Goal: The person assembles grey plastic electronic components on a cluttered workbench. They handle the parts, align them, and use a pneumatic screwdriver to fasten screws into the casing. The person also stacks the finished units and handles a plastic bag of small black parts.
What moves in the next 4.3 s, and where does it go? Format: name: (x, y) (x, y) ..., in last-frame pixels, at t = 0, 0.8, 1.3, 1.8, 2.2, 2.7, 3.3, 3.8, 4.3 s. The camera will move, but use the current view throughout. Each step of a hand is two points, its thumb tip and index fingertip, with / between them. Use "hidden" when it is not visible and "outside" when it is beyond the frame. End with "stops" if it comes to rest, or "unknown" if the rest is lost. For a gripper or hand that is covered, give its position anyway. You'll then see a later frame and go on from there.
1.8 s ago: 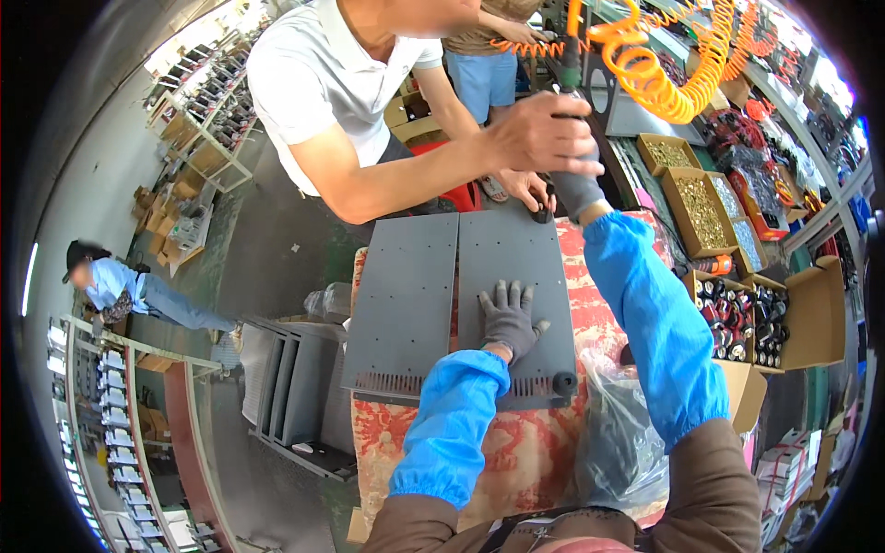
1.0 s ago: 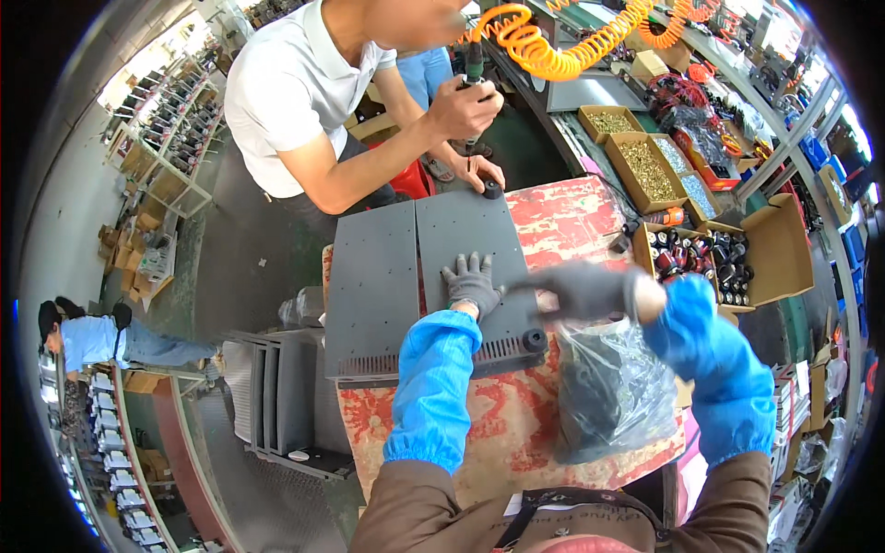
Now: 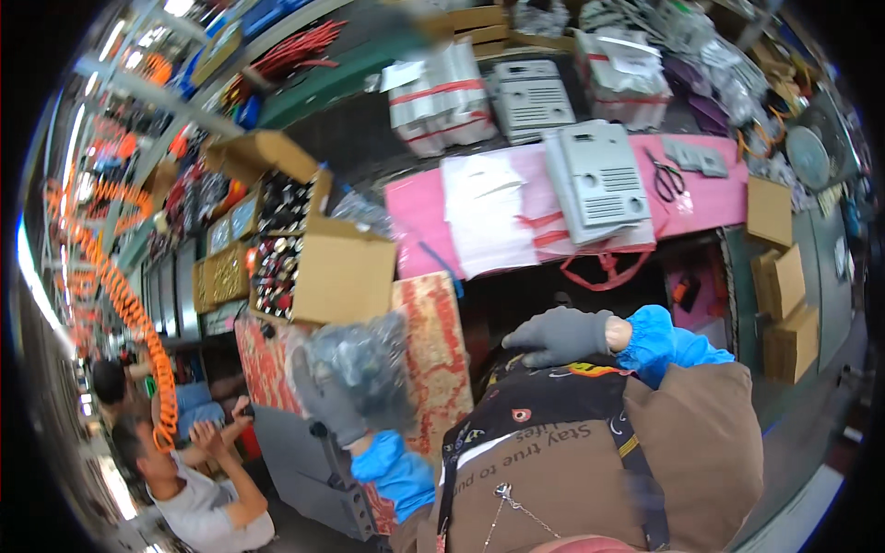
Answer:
grey printed faceplate sticker: (714, 163) (714, 163) (705, 155) (683, 138) (661, 130) (616, 131) (602, 150) (601, 154) (606, 148)
left hand: (319, 366)/(304, 351) (572, 208)/(567, 186) (567, 189)/(563, 167) (673, 161)/(659, 144) (667, 140)/(650, 141) (607, 144)/(597, 148) (617, 167)/(600, 176) (620, 172)/(605, 178) (624, 176)/(612, 178)
right hand: (529, 365)/(509, 345) (688, 170)/(684, 159) (692, 165)/(690, 168) (680, 151)/(670, 129) (654, 155)/(636, 133) (604, 148)/(585, 126) (610, 170)/(591, 140) (614, 172)/(600, 142) (626, 149)/(607, 158)

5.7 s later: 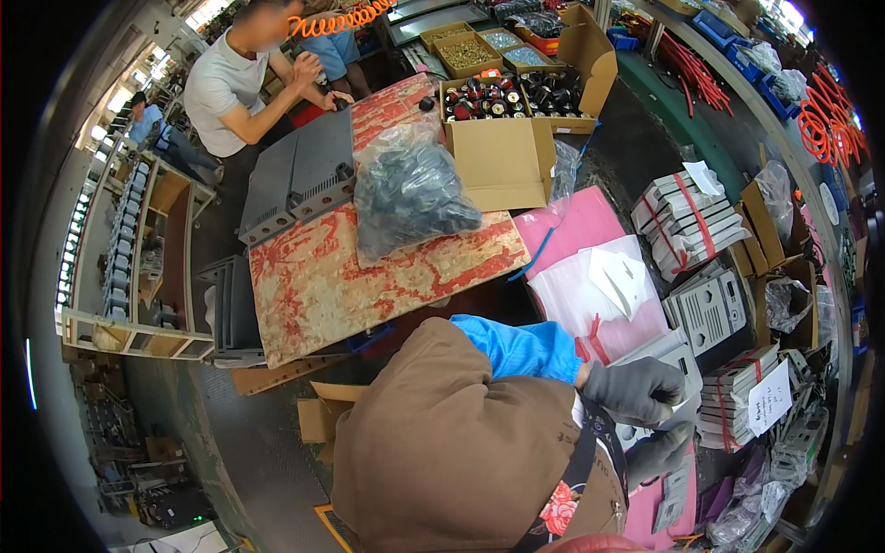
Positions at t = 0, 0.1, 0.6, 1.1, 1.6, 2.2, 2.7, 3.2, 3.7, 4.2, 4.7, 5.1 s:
grey printed faceplate sticker: (682, 419) (684, 415) (699, 419) (682, 440) (664, 481) (692, 384) (700, 368) (690, 366) (686, 329) (640, 388) (678, 382) (674, 380)
white sticker backing paper: (675, 409) (680, 405) (683, 386) (648, 373) (615, 270) (618, 279) stops
left hand: (663, 416)/(660, 406) (667, 413)/(663, 407) (670, 361)/(670, 366) (637, 336)/(635, 341) (610, 254)/(595, 245) (687, 396)/(676, 392) (675, 385)/(664, 374) (653, 374)/(649, 361) (645, 325)/(640, 314) (618, 352)/(616, 353) (672, 349)/(664, 343) (666, 351)/(655, 345)
right hand: (690, 428)/(680, 415) (695, 430)/(685, 417) (712, 446)/(702, 434) (697, 475)/(697, 459) (668, 516)/(671, 508) (676, 403)/(681, 402) (682, 422)/(698, 403) (687, 401)/(699, 387) (707, 380)/(694, 376) (636, 432)/(629, 434) (677, 416)/(666, 424) (675, 414)/(663, 425)

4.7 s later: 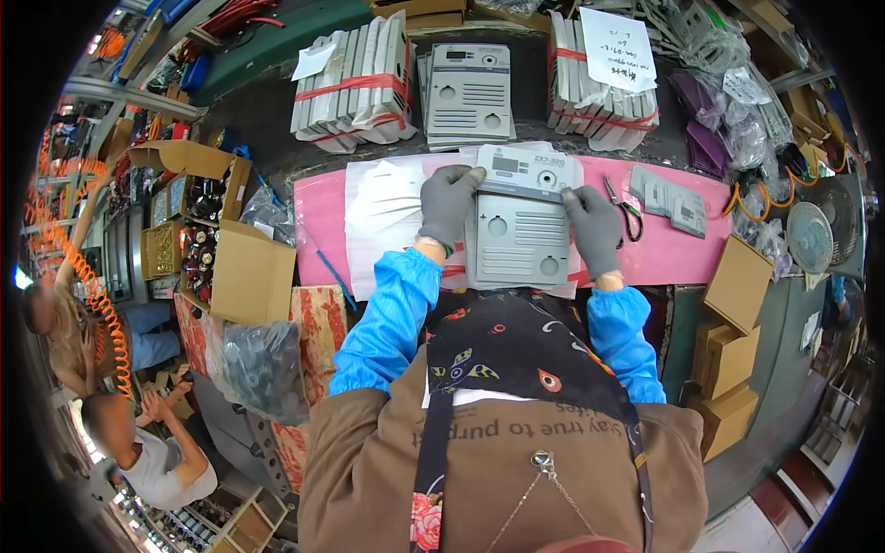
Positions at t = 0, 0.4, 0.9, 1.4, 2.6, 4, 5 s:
grey vented plastic front panel: (523, 232) (523, 232) (523, 232) (523, 232) (523, 232) (521, 213) (514, 227)
grey printed faceplate sticker: (527, 174) (529, 161) (533, 153) (532, 148) (521, 150) (520, 170) (519, 190)
left hand: (481, 171)/(474, 174) (482, 177)/(475, 182) (482, 179)/(472, 185) (481, 181)/(472, 185) (484, 179)/(473, 182) (497, 167)/(487, 169) (494, 259)/(482, 242)
right hand: (567, 193)/(572, 203) (566, 189)/(573, 205) (565, 191)/(576, 207) (564, 191)/(574, 209) (566, 189)/(574, 203) (571, 172)/(585, 182) (569, 173)/(588, 169)

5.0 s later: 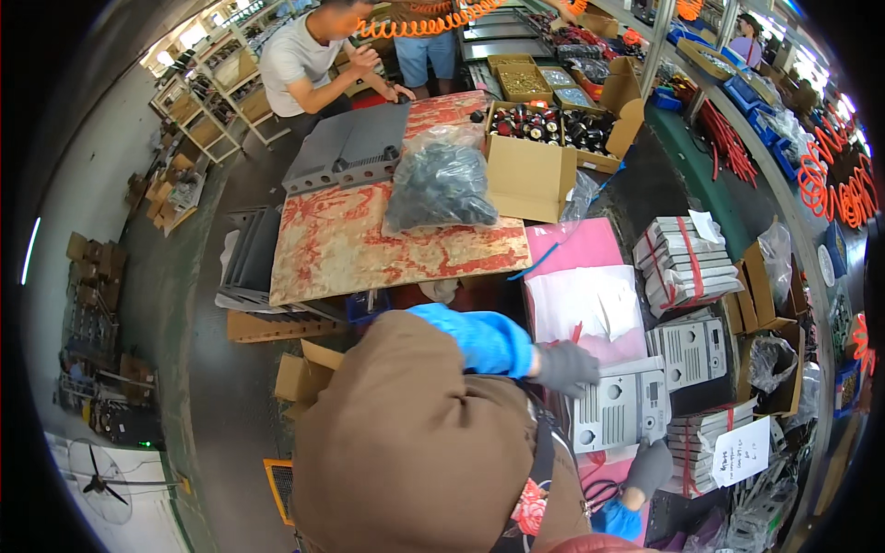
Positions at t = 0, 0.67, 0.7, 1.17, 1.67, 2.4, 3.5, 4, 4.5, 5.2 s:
pneumatic screwdriver: (366, 62) (366, 62) (366, 62) (366, 62) (354, 48) (412, 45) (409, 44) (390, 53) (378, 60) (366, 64)
grey vented plastic front panel: (621, 405) (498, 311) stops
grey printed faceplate sticker: (653, 401) (639, 378) stops
left hand: (579, 396)/(589, 384) (431, 262)/(443, 250) (423, 247)/(433, 235) (354, 144)/(357, 138) (366, 81)/(361, 78) (407, 78)/(409, 63) (401, 107)/(398, 103) stops
right hand: (648, 438)/(651, 453) (436, 244)/(445, 243) (427, 232)/(436, 231) (386, 93)/(393, 89) (335, 49)/(341, 37) (381, 54)/(408, 41) (413, 49)/(411, 41) (389, 53)/(390, 51) (380, 59)/(381, 57) (373, 66)/(375, 60)

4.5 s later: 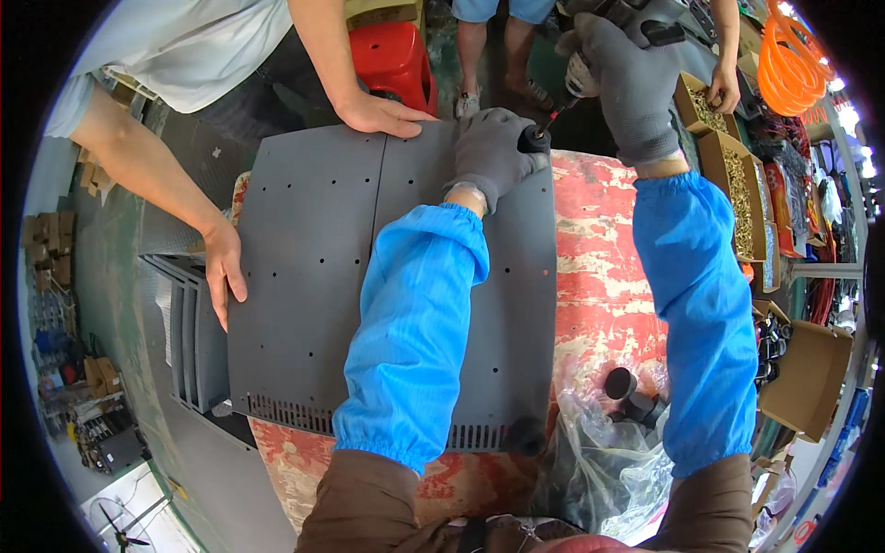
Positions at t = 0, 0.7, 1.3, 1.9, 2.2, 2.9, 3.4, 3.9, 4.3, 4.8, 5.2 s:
pneumatic screwdriver: (615, 41) (568, 35) (583, 30) (595, 16) (749, 37) (806, 447) hidden hidden hidden hidden hidden
left hand: (544, 157)/(530, 126) (542, 157)/(530, 130) (545, 161)/(534, 135) (544, 156)/(529, 127) (540, 159)/(532, 136) (479, 347)/(477, 311) (465, 541)/(468, 527) (489, 523)/(497, 512) (451, 538)/(455, 525) outside outside
right hand: (585, 16)/(586, 7) (535, 23)/(550, 2) (541, 32)/(551, 22) (540, 29)/(545, 16) (693, 3)/outside (711, 301)/(719, 248) (632, 213)/(667, 162) (474, 515)/(537, 473) outside outside outside

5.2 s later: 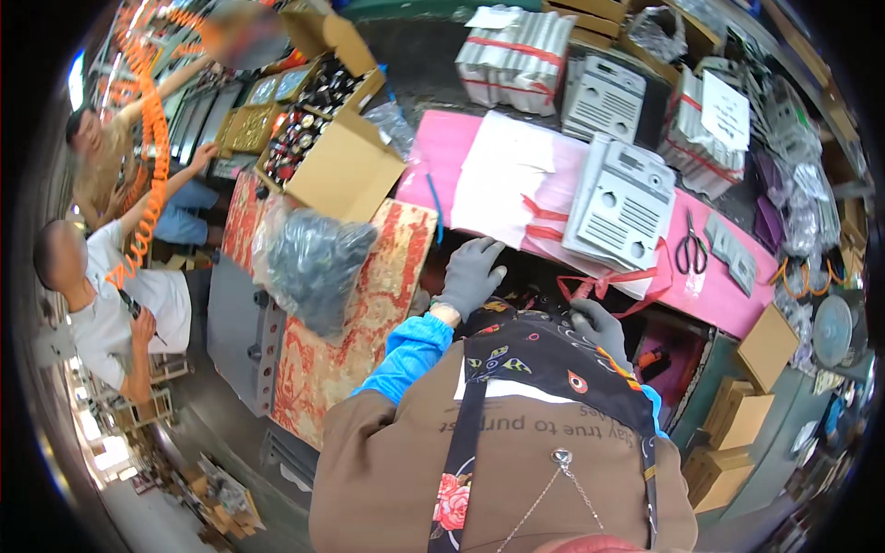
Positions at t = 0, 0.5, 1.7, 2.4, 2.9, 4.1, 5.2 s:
grey vented plastic front panel: (622, 205) (626, 203) (651, 133) (604, 98) stops
grey printed faceplate sticker: (637, 166) (632, 172) hidden (612, 71) stops
translucent white wrapping sheet: hidden hidden (607, 217) (607, 217) (612, 197) (528, 173) (528, 173)
grey printed faceplate sticker: (743, 270) (743, 270) (743, 270) (743, 270) (743, 270) (744, 267) (697, 193)
left hand: (502, 269)/(500, 244) (589, 191)/(583, 181) (597, 120)/(599, 114) (570, 111)/(558, 100) (639, 241)/(641, 220) (591, 210)/(569, 173) (718, 225)/(694, 202)
right hand: (576, 317)/(576, 302) (666, 252)/(672, 245) (675, 155)/(681, 137) (617, 92)/(618, 106) (656, 135)/(665, 118) (732, 271)/(739, 249) (698, 219)/(700, 193)

